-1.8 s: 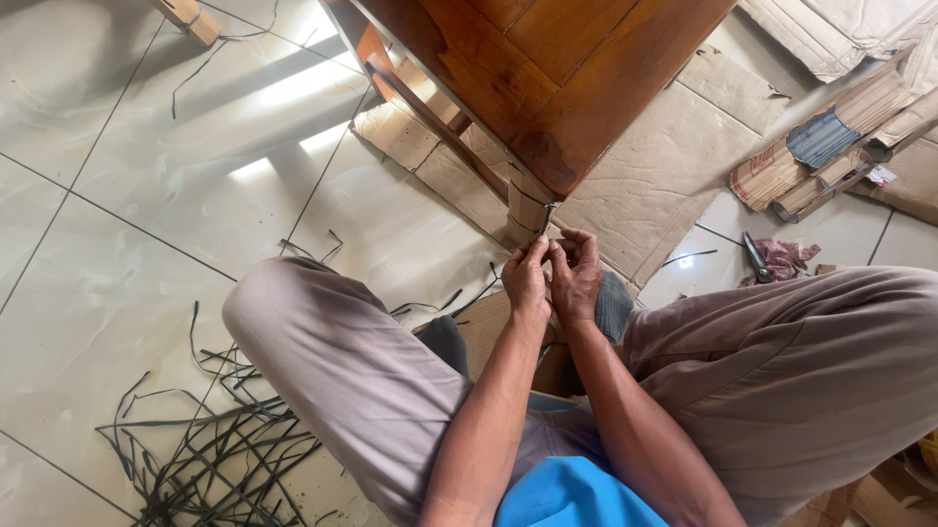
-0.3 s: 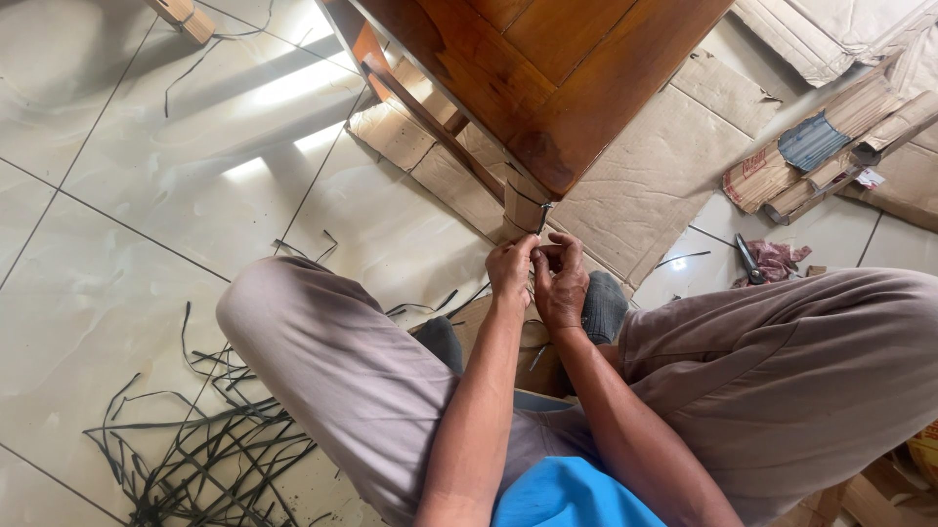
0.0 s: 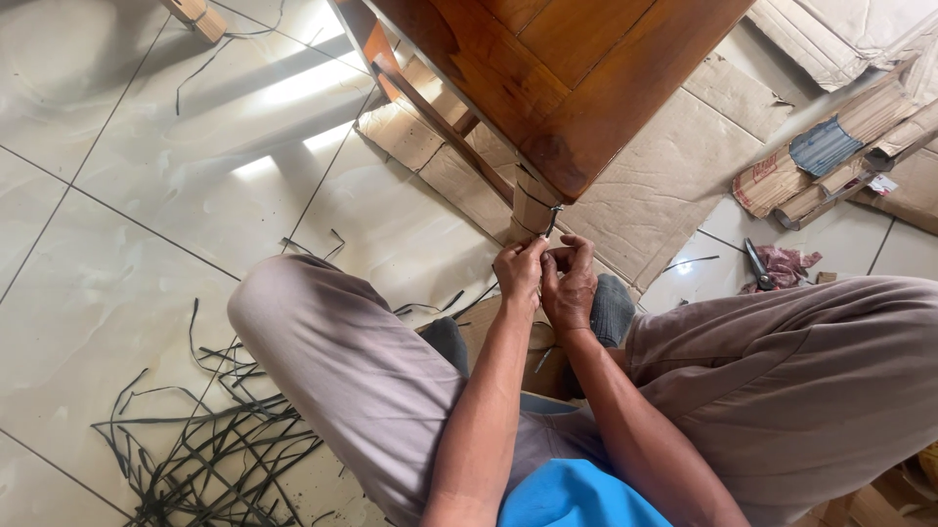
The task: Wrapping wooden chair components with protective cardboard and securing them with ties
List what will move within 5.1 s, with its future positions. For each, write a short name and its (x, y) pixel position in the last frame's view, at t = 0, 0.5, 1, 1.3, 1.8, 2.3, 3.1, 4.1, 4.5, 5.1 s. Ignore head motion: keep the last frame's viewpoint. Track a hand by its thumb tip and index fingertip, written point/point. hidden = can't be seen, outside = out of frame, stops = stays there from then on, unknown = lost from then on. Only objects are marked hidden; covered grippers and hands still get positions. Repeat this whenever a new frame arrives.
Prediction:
black plastic tie: (689, 261) (689, 261) (689, 261) (689, 261) (689, 261) (697, 257) (712, 249) (670, 231) (640, 251) (615, 252)
left hand: (547, 238)/(545, 243) (529, 240)/(531, 239) (517, 240)/(512, 220) (503, 242)/(495, 224) (500, 248)/(496, 232) (561, 266)/(568, 259) (615, 267)/(621, 261) (628, 229)/(640, 237) (598, 238)/(600, 245) (592, 253)/(588, 259)
right hand: (547, 256)/(563, 240) (558, 259)/(566, 245) (570, 263)/(570, 255) (585, 262)/(586, 257) (524, 316)/(520, 307) (667, 262)/(688, 255) (716, 245)/(718, 235) (668, 219)/(651, 223) (641, 273)/(641, 268) (605, 267)/(608, 265)

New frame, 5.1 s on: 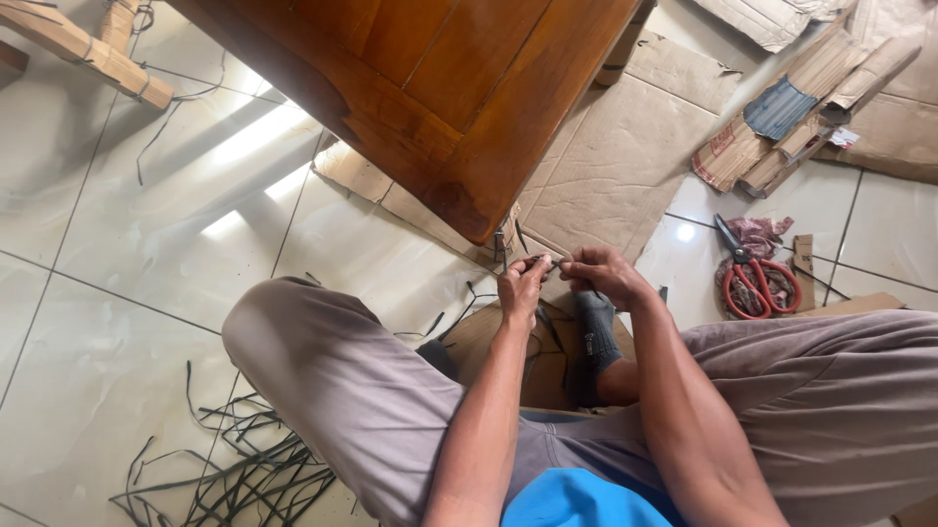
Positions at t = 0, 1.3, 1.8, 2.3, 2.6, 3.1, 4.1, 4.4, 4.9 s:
black plastic tie: (554, 262) (468, 256) (495, 273) stops
left hand: (550, 255)/(548, 262) (461, 238)/(461, 246) (480, 262)/(480, 261) (493, 266)/(490, 262) (493, 268)/(493, 265) (504, 264)/(499, 269) (507, 268)/(498, 267) (504, 272)/(495, 265) (487, 265)/(486, 267)
right hand: (563, 269)/(566, 266) (527, 219)/(528, 225) (525, 244)/(525, 247) (510, 259)/(509, 259) (506, 270)/(506, 266) (502, 277)/(497, 277) (502, 280)/(504, 270) stops

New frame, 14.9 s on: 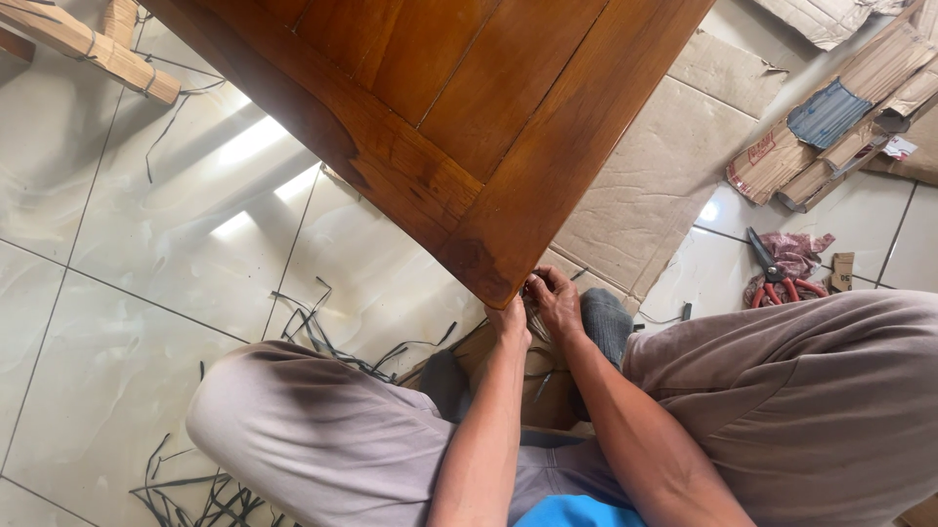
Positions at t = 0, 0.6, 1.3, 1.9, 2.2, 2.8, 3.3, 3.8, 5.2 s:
black plastic tie: (528, 297) (524, 299) (524, 302) (523, 298) (526, 291) (524, 293) (521, 288) (516, 283) (512, 285)

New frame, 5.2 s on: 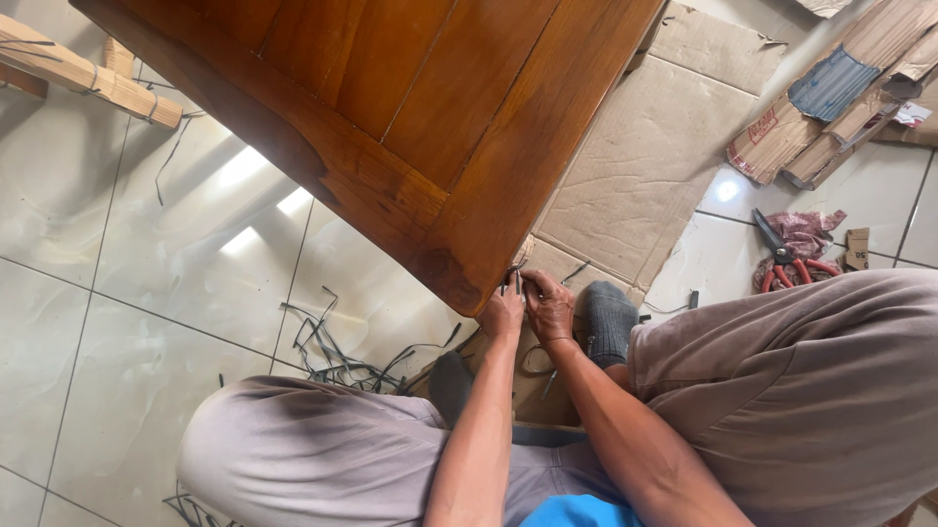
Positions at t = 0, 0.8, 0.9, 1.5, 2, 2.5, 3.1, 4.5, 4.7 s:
left hand: (515, 284)/(512, 281) (514, 276)/(499, 276) (514, 279)/(497, 277) (512, 278)/(492, 273) (509, 276)/(504, 281) (512, 272)/(501, 277) (508, 273)/(510, 277) stops

